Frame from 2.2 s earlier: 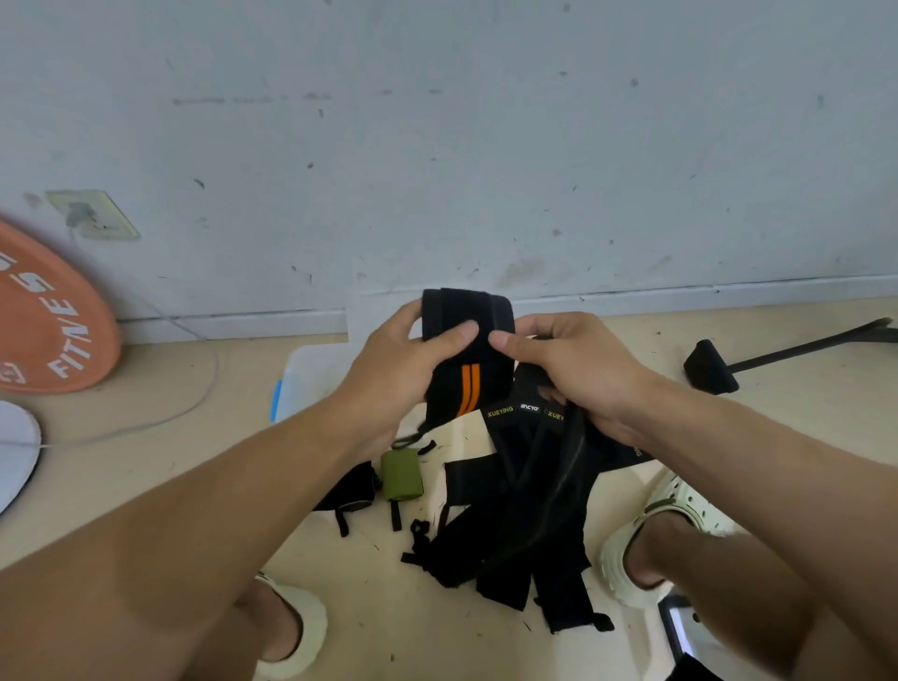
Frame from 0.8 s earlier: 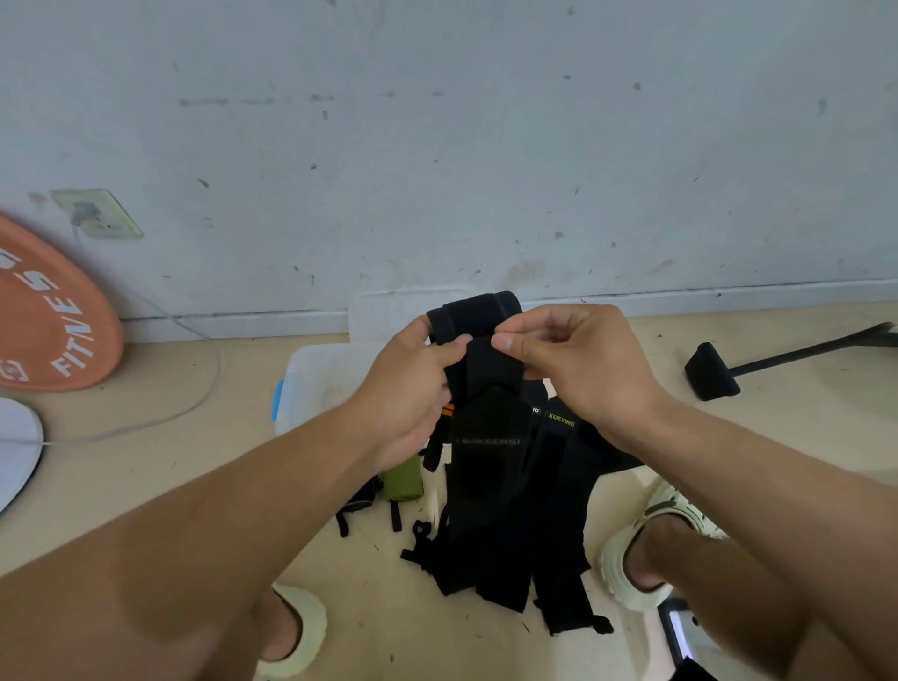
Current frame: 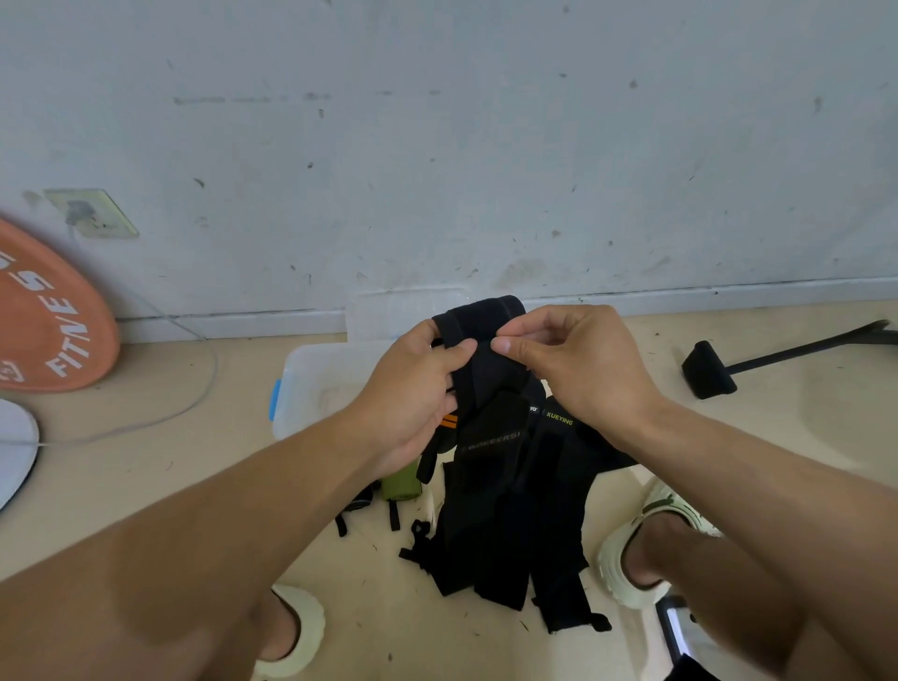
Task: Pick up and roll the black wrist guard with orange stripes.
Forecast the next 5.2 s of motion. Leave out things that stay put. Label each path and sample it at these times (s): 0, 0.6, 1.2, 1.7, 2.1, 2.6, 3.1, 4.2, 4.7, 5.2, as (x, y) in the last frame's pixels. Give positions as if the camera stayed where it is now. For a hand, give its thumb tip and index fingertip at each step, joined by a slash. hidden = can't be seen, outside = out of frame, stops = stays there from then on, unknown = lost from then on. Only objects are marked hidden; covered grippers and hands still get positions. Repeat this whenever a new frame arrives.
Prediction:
black wrist guard with orange stripes: (484, 368) (451, 361) (453, 354) (477, 378) (468, 374) (473, 357) (474, 370) (456, 395) (480, 390) (493, 391)
left hand: (473, 343)/(487, 320) (415, 310)/(416, 297) (434, 328)/(434, 287) (454, 351)/(426, 314) (450, 343)/(420, 278) (476, 383)/(415, 281) (466, 361)/(397, 278) (435, 350)/(378, 318) (466, 353)/(414, 291) (466, 351)/(432, 305)
right hand: (495, 336)/(502, 335) (483, 376)/(498, 352) (491, 363)/(482, 334) (492, 369)/(480, 349) (484, 364)/(492, 329) (486, 360)/(516, 336) (485, 379)/(486, 385) (476, 399)/(479, 399) (494, 363)/(500, 362) (500, 346)/(511, 349)

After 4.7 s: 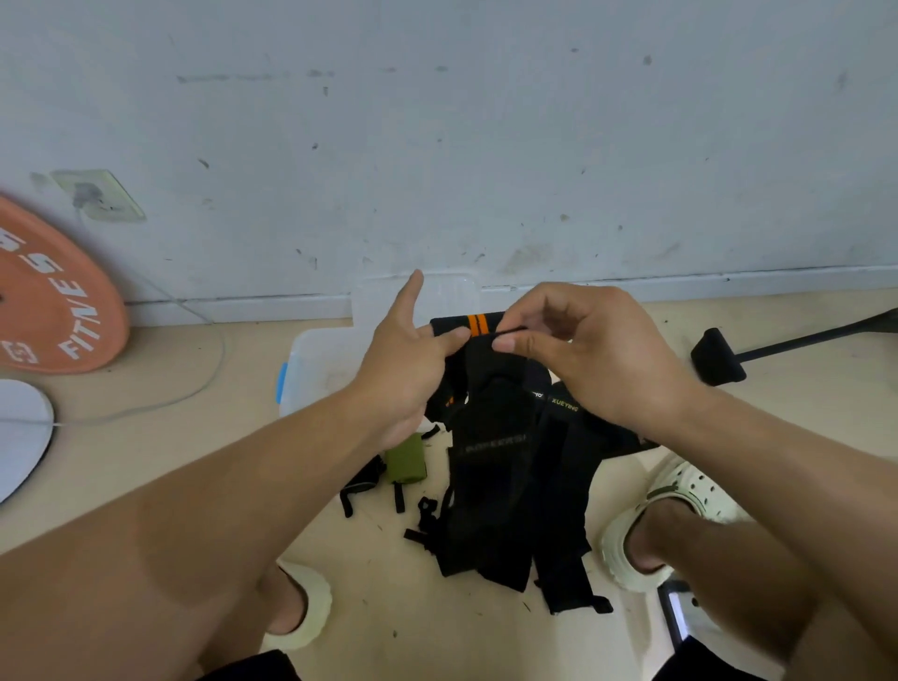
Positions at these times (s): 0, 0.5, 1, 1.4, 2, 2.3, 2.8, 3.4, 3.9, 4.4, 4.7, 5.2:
black wrist guard with orange stripes: (484, 372) (498, 373) (500, 374) (493, 373) (458, 393) (470, 422) (527, 407) (520, 387) (531, 335) (490, 335) (489, 362) (502, 373)
left hand: (470, 335)/(419, 272) (470, 333)/(437, 287) (492, 336)/(436, 276) (482, 336)/(420, 311) (442, 313)/(405, 281) (485, 306)/(478, 277) (466, 334)/(437, 313) (485, 310)/(467, 355) (540, 330)/(517, 290) (497, 310)/(500, 306) (481, 289)/(507, 309) (490, 296)/(525, 336)
right hand: (498, 344)/(504, 343) (505, 327)/(516, 330) (508, 318)/(533, 314) (504, 335)/(527, 311) (483, 370)/(502, 379) (505, 419)/(458, 364) (556, 381)/(552, 399) (545, 370)/(527, 346) (537, 311)/(510, 319) (519, 341)/(504, 327) (501, 349)/(523, 272) (499, 341)/(496, 309)

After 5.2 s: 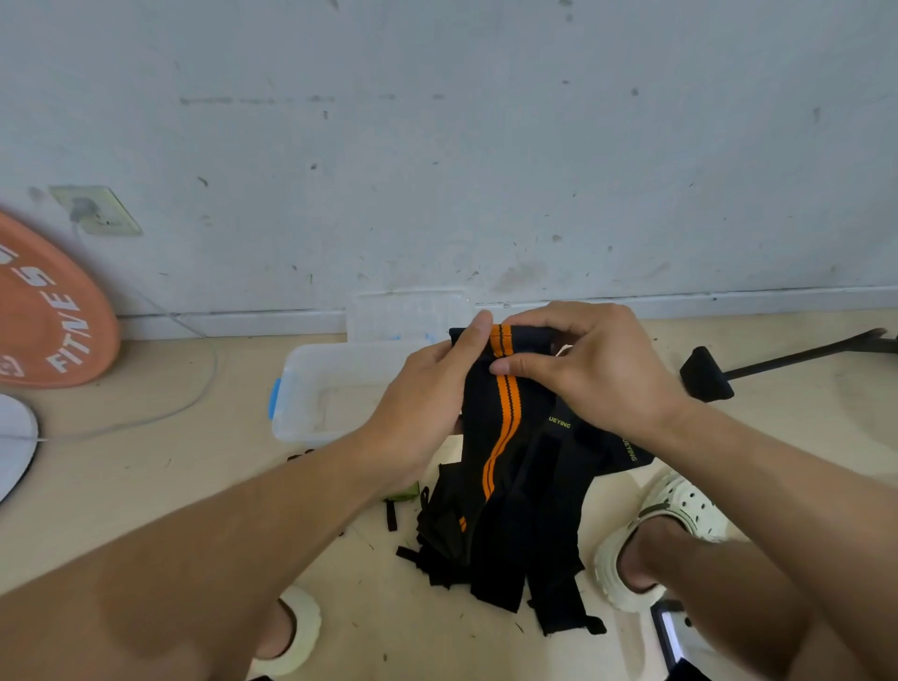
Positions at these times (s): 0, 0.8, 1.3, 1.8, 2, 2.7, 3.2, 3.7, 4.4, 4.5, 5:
black wrist guard with orange stripes: (497, 393) (491, 389) (504, 393) (488, 378) (485, 373) (481, 394) (480, 387) (473, 383) (476, 400) (478, 399) (476, 379)
left hand: (485, 318)/(519, 356) (487, 360)/(483, 335) (480, 318)/(511, 336) (471, 330)/(480, 320) (476, 327)/(474, 311) (488, 358)/(474, 338) (479, 335)/(481, 335) (465, 340)/(460, 319) (481, 377)/(483, 358) (483, 374)/(485, 355) (474, 338)/(487, 347)
right hand: (494, 362)/(491, 330) (500, 360)/(491, 330) (501, 354)/(509, 323) (520, 331)/(502, 302) (519, 322)/(523, 309) (507, 349)/(501, 348) (505, 348)/(500, 331) (497, 357)/(494, 317) (495, 364)/(482, 338) (494, 365)/(489, 336) (504, 357)/(497, 322)

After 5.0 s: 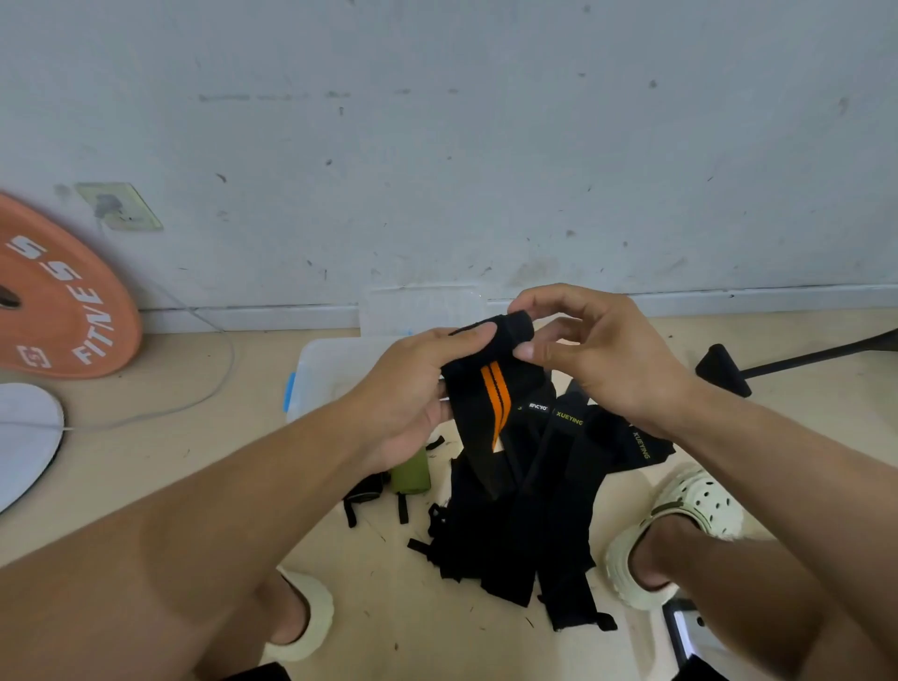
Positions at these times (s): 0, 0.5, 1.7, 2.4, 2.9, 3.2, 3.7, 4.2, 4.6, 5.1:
black wrist guard with orange stripes: (490, 372) (476, 344) (482, 359) (489, 355) (485, 345) (484, 342) (493, 350) (481, 346) (478, 335) (479, 327)
left hand: (489, 332)/(501, 341) (504, 359)/(476, 312) (496, 337)/(474, 337) (486, 327)/(485, 332) (491, 350)/(480, 312) (491, 343)/(482, 318) (498, 344)/(494, 336) (484, 329)/(476, 327) (495, 336)/(475, 295) (484, 320)/(480, 303)
right hand: (518, 351)/(511, 316) (510, 340)/(503, 303) (502, 350)/(500, 333) (515, 358)/(511, 318) (508, 350)/(500, 316) (508, 340)/(508, 319) (513, 356)/(502, 318) (494, 359)/(496, 309) (509, 333)/(496, 290) (504, 341)/(504, 279)

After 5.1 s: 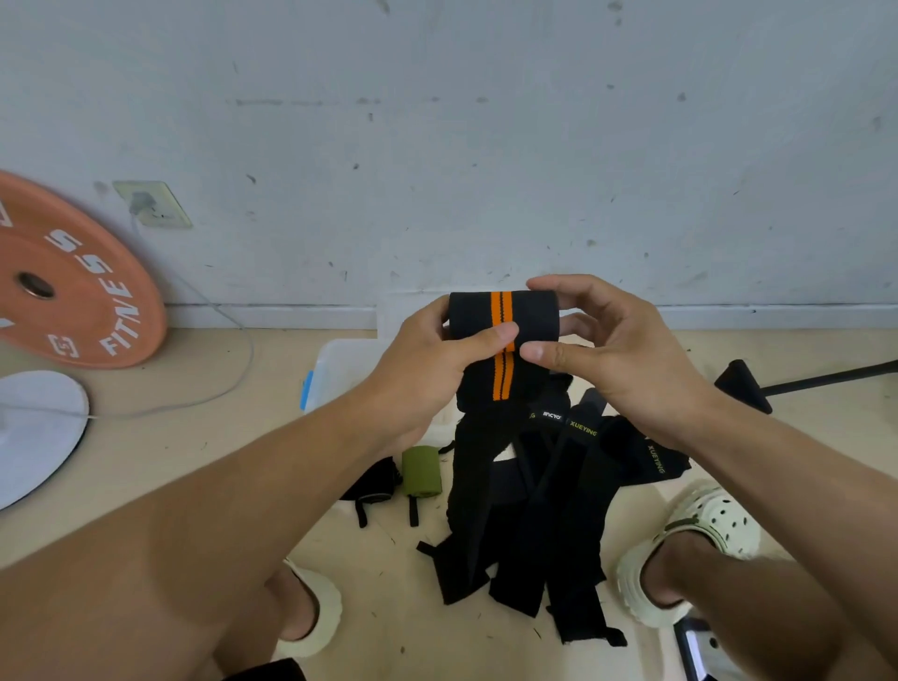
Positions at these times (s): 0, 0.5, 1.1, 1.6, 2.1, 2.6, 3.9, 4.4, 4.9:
black wrist guard with orange stripes: (504, 334) (517, 339) (507, 337) (515, 343) (502, 354) (518, 348) (510, 351) (521, 357) (515, 342)
left hand: (510, 327)/(505, 310) (509, 305)/(516, 317) (508, 333)/(502, 313) (515, 334)/(512, 327) (513, 328)/(501, 339) (518, 302)/(531, 351) (502, 320)/(505, 328) (524, 333)/(516, 335) (526, 355)/(510, 316)
right hand: (529, 349)/(531, 287) (532, 343)/(533, 293) (525, 349)/(522, 286) (525, 359)/(524, 327) (509, 368)/(508, 333) (516, 376)/(548, 335) (519, 388)/(519, 321) (506, 400)/(515, 325) (512, 378)/(518, 301)

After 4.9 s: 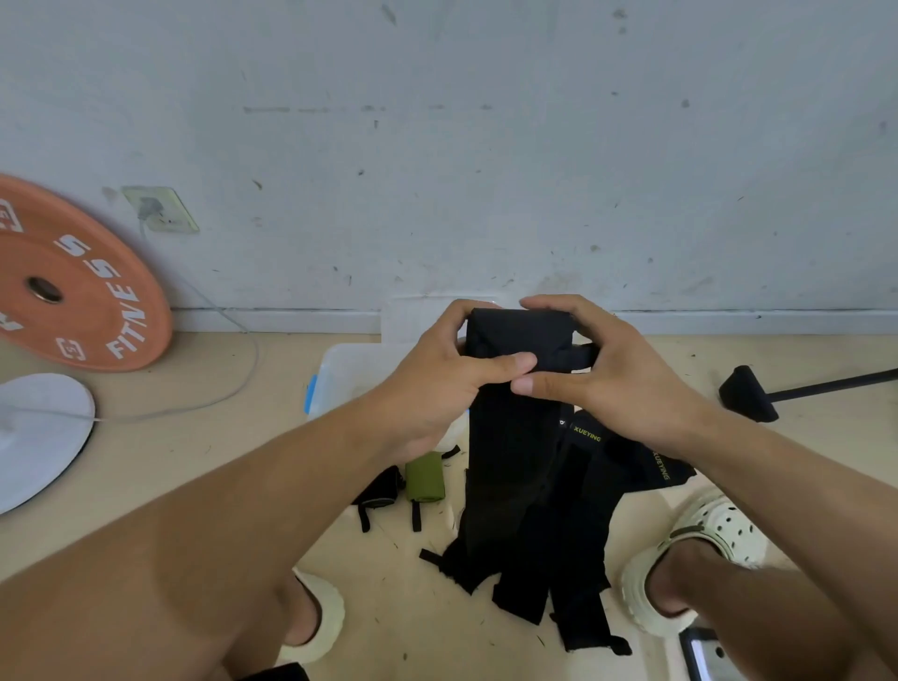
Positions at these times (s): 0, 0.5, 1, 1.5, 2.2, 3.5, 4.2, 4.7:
black wrist guard with orange stripes: (519, 348) (519, 352) (519, 348) (513, 355) (506, 352) (502, 359) stops
left hand: (530, 361)/(514, 322) (523, 336)/(516, 334) (535, 356)/(515, 320) (523, 352)/(511, 331) (518, 342)/(505, 326) (526, 340)/(511, 327) (517, 337)/(502, 328) (513, 324)/(504, 324)

